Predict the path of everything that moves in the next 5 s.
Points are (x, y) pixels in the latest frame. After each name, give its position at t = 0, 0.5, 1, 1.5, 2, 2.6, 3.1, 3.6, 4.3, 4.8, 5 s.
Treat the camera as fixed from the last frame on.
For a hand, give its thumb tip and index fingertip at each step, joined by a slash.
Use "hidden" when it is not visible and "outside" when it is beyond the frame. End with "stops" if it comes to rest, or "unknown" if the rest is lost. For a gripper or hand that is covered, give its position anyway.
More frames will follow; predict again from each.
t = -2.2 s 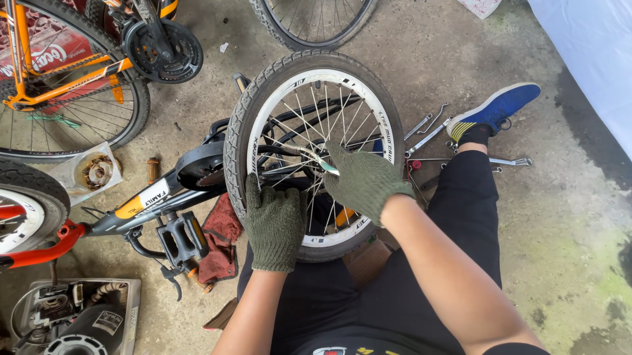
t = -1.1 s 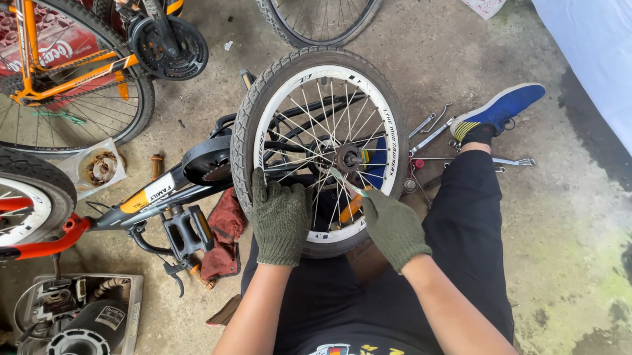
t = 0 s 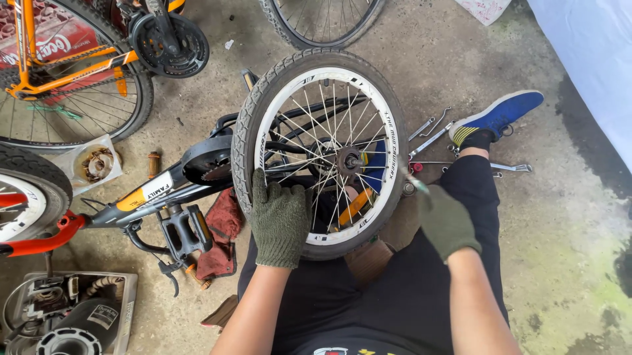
green and white toothbrush: (417, 183) (374, 173) (372, 180) (384, 160) (352, 146) (338, 145) stops
left hand: (303, 192)/(296, 199) (306, 207)/(301, 187) (310, 190)/(298, 194) (308, 198)/(299, 193) (308, 203)/(297, 193) (306, 202)/(297, 196) (308, 191)/(306, 186) (301, 197)/(298, 200) (299, 196)/(297, 196) (315, 209)/(297, 196) (299, 193)/(295, 195)
right hand: (420, 200)/(425, 196) (380, 181)/(381, 172) (372, 194)/(371, 187) (367, 179)/(369, 169) (356, 175)/(358, 144) (341, 183)/(347, 139) (347, 178)/(343, 139) (344, 185)/(345, 142) stops

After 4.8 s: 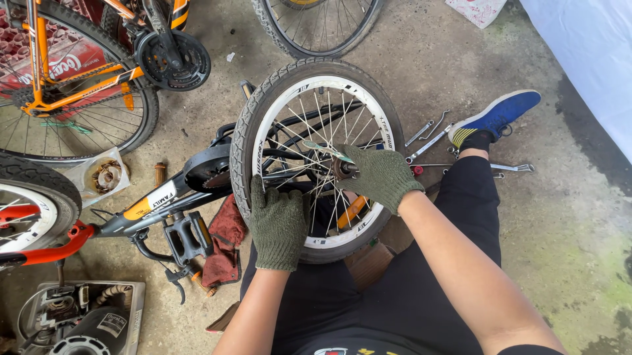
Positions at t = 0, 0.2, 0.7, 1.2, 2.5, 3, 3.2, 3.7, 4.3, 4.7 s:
green and white toothbrush: (335, 153) (337, 151) (363, 175) (361, 179) (412, 186) (410, 186) (407, 186) (403, 187) stops
left hand: (315, 213)/(297, 201) (297, 198)/(294, 200) (304, 195)/(295, 202) (308, 201)/(295, 204) (316, 201)/(315, 181) (325, 207)/(320, 165) (345, 174)/(334, 141) (349, 166)/(360, 132) (353, 191)/(347, 164) (350, 182)/(335, 155)
right hand: (338, 186)/(342, 145) (338, 186)/(344, 145) (363, 198)/(370, 178) (370, 206)/(361, 190) (389, 189)/(398, 198) (383, 202)/(389, 210) (376, 202)/(387, 212) stops

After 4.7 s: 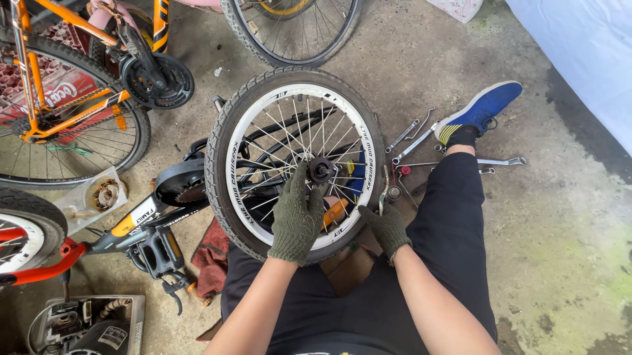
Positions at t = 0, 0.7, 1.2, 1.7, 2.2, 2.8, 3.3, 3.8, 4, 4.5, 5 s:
small bicycle wheel with white rim: (295, 167) (296, 164) (292, 164) (292, 164) (292, 164) (292, 163) (290, 165) (307, 178) (304, 179) (305, 178) (319, 163)
green and white toothbrush: (385, 192) (388, 189) (383, 190) (381, 189) (381, 189) (380, 189) (378, 192) (346, 192) (371, 189) (392, 202) (425, 189)
left hand: (319, 190)/(302, 164) (322, 181)/(309, 152) (328, 184)/(310, 146) (327, 170)/(320, 151) (326, 178)/(320, 148) (324, 183)/(325, 143) (298, 198)/(295, 159) (308, 205)/(311, 170) (303, 211)/(306, 173) (307, 208)/(313, 168) (318, 199)/(320, 156)
right hand: (359, 208)/(372, 217) (358, 206)/(372, 209) (355, 207)/(370, 213) (356, 205)/(370, 210) (355, 204)/(368, 209) (354, 205)/(368, 211) (352, 205)/(365, 209) (341, 208)/(347, 197) (359, 198)/(371, 185) (363, 202)/(383, 215) (397, 188)/(410, 193)

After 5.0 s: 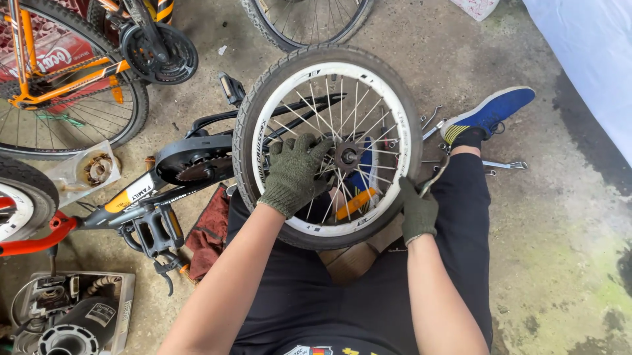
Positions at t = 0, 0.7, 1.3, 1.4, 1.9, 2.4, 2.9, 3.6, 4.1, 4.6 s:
green and white toothbrush: (431, 181) (390, 170) (359, 183) (359, 190) (360, 187) (361, 178) (360, 181) (357, 183) (354, 190) (382, 169)
right hand: (402, 179)/(414, 185) (380, 179)/(399, 161) (349, 208)/(357, 187) (353, 222)/(355, 198) (351, 205)/(357, 191) (357, 190)/(360, 182) (349, 200)/(357, 193) (345, 196)/(350, 194) (343, 205)/(347, 208) (369, 178)/(375, 177)

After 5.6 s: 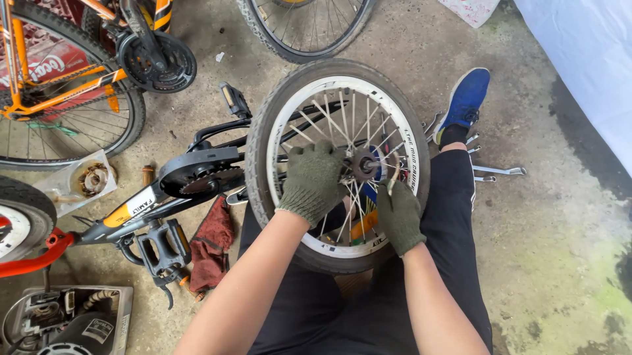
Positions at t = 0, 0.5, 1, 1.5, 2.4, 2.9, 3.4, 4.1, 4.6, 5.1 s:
small bicycle wheel with white rim: (338, 166) (340, 172) (344, 161) (349, 106) (283, 152) (282, 150) (279, 147) stops
green and white toothbrush: (393, 180) (392, 179) (407, 171) (397, 148) (373, 177) (302, 199) (258, 221) (323, 254) (325, 256) (329, 256)
left hand: (342, 189)/(339, 162) (238, 176)/(229, 145) (314, 183)/(282, 146) (308, 163)/(277, 87) (223, 210)/(206, 152) (224, 181)/(195, 145) (205, 160)/(168, 137) (187, 180)/(155, 153) (208, 167)/(152, 154) (207, 169)/(152, 156)
right hand: (382, 184)/(382, 184) (379, 193)/(379, 190) (389, 180)/(393, 176) (376, 164)/(377, 151) (356, 191)/(356, 182) (317, 213)/(310, 200) (275, 239)/(268, 220) (343, 266)/(332, 243) (342, 271)/(341, 264) (345, 267)/(338, 253)

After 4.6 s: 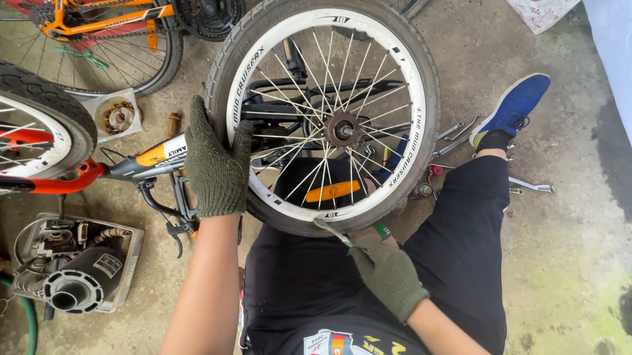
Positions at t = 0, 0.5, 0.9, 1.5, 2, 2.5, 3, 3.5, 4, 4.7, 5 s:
green and white toothbrush: (342, 238) (346, 238) (350, 240) (414, 195) (423, 180) (410, 199) (358, 192) (344, 208) (363, 176) (398, 149) (370, 142)
left hand: (247, 126)/(195, 102) (246, 128)/(195, 103) (245, 129)/(196, 104) (242, 112)/(181, 101) (250, 121)/(190, 105) (250, 133)/(200, 108) (251, 122)/(193, 103) (255, 128)/(199, 107) stops
right hand: (357, 256)/(357, 248) (360, 252)/(356, 237) (361, 264)/(361, 260) (416, 212)/(419, 213) (421, 198)/(424, 204) (407, 232)/(408, 218) (356, 220)/(357, 225) (348, 233)/(352, 236) (359, 200)/(359, 206) (414, 175)/(418, 159) (390, 160)/(390, 151)

